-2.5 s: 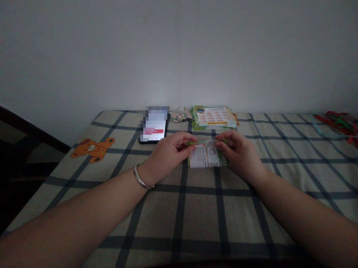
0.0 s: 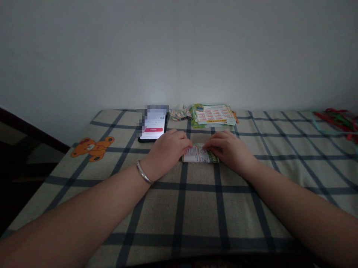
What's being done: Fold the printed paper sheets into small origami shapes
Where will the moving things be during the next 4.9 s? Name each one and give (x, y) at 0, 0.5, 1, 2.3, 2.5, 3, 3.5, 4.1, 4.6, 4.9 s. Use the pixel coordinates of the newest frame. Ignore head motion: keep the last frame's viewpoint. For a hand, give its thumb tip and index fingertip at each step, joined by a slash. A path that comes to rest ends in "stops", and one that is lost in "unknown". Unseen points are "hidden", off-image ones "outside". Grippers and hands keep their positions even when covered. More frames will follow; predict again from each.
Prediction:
left hand: (188, 148)/(191, 148) (190, 155)/(191, 150) (189, 159)/(191, 150) (190, 164)/(197, 167) (190, 164)/(197, 167) (192, 167)/(197, 169) (190, 168)/(194, 169) (180, 164)/(186, 170) (179, 162)/(184, 169) (175, 162)/(183, 170)
right hand: (210, 148)/(204, 149) (206, 155)/(204, 150) (205, 159)/(204, 151) (204, 166)/(200, 165) (205, 167)/(201, 166) (206, 168)/(201, 168) (207, 170)/(205, 170) (212, 170)/(211, 173) (217, 172)/(215, 173) (220, 172)/(219, 172)

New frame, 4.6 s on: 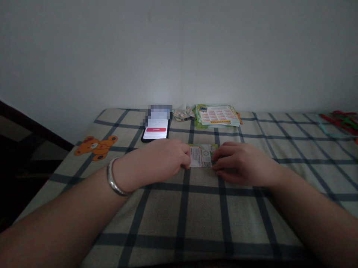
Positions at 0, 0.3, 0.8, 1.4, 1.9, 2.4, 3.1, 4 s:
folded green and white printed flyer: (203, 156) (203, 155) (204, 156) (204, 156) (205, 150) (206, 151) (205, 145) (205, 148)
left hand: (182, 163)/(187, 171) (178, 162)/(186, 171) (179, 163)/(184, 172) (190, 166)/(193, 160) (197, 156)/(194, 159) (203, 157)/(199, 158) (194, 145)/(194, 146) (195, 148)/(195, 148)
right hand: (220, 174)/(218, 175) (224, 174)/(223, 174) (225, 173)/(226, 174) (219, 166)/(222, 165) (211, 158)/(210, 158) (211, 159)/(212, 160) (218, 152)/(217, 152) (218, 156)/(217, 156)

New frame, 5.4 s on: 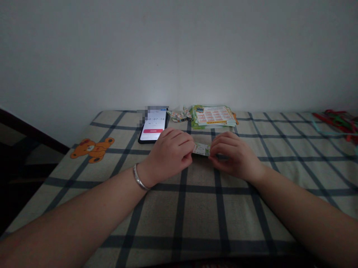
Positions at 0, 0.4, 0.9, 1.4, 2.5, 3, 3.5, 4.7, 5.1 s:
folded green and white printed flyer: (201, 149) (202, 147) (202, 145) (201, 146) (201, 155) (201, 155) (203, 154) (208, 146) (207, 147)
left hand: (188, 151)/(190, 152) (185, 148)/(186, 149) (183, 147)/(184, 149) (190, 150)/(194, 145) (188, 146)/(191, 145) (191, 153)/(197, 148) (196, 150)/(198, 142) (200, 153)/(202, 153) (198, 153)/(198, 155)
right hand: (212, 156)/(212, 159) (217, 153)/(218, 155) (223, 146)/(224, 148) (218, 154)/(217, 156) (212, 166)/(206, 166) (210, 163)/(207, 162) (210, 161)/(209, 159) (214, 146)/(220, 146) (213, 145)/(220, 148)

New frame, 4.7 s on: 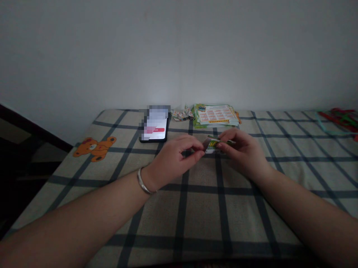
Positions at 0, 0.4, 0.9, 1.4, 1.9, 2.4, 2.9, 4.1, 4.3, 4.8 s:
folded green and white printed flyer: (210, 146) (210, 146) (208, 149) (207, 151) (206, 148) (206, 150) (206, 152) stops
left hand: (202, 153)/(204, 152) (200, 152)/(200, 154) (203, 153)/(202, 145) (203, 152)/(203, 151) (198, 145)/(196, 147) (198, 146)/(199, 142) (198, 145)/(198, 143) (195, 146)/(194, 144) (195, 146)/(194, 143) (194, 147)/(194, 146)
right hand: (217, 146)/(222, 146) (215, 145)/(222, 148) (212, 150)/(219, 151) (211, 151)/(216, 151) (211, 148)/(213, 141) (211, 147)/(214, 143) (212, 148)/(214, 146) (211, 148)/(211, 144) (211, 147)/(210, 143) (211, 147)/(211, 148)

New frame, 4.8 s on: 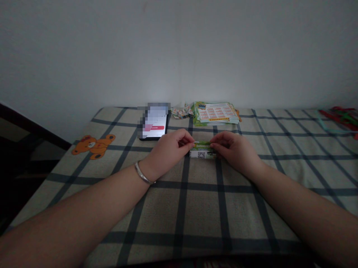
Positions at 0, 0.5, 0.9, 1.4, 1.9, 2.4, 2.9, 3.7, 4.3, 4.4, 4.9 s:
left hand: (193, 145)/(193, 144) (193, 147)/(193, 148) (192, 147)/(193, 147) (193, 150)/(192, 152) (193, 155)/(194, 151) (192, 156)/(191, 153) (190, 153)/(190, 154) (190, 154)/(191, 154) stops
right hand: (210, 145)/(211, 146) (210, 148)/(210, 150) (210, 147)/(209, 149) (210, 152)/(205, 153) (206, 156)/(205, 152) (207, 157)/(206, 158) (208, 163)/(194, 161) (207, 164)/(192, 161) (206, 165)/(191, 162) stops

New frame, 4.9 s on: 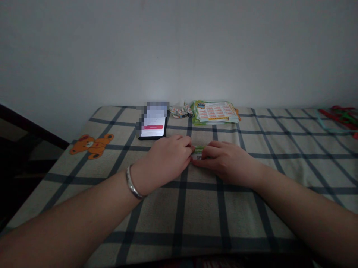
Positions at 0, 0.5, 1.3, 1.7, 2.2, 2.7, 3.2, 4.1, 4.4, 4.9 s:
left hand: (190, 155)/(191, 153) (191, 158)/(192, 153) (192, 157)/(192, 153) (189, 157)/(191, 154) (189, 150)/(193, 150) (195, 149)/(197, 148) (197, 150)/(197, 153) (196, 152)/(198, 154) (200, 155)/(199, 155) (197, 149)/(196, 155)
right hand: (206, 166)/(192, 162) (210, 165)/(201, 165) (223, 163)/(216, 169) (223, 157)/(221, 164) (208, 162)/(204, 152) (215, 150)/(211, 150) (210, 152)/(208, 152) (210, 156)/(209, 156) (207, 157)/(207, 157) (213, 152)/(211, 155)

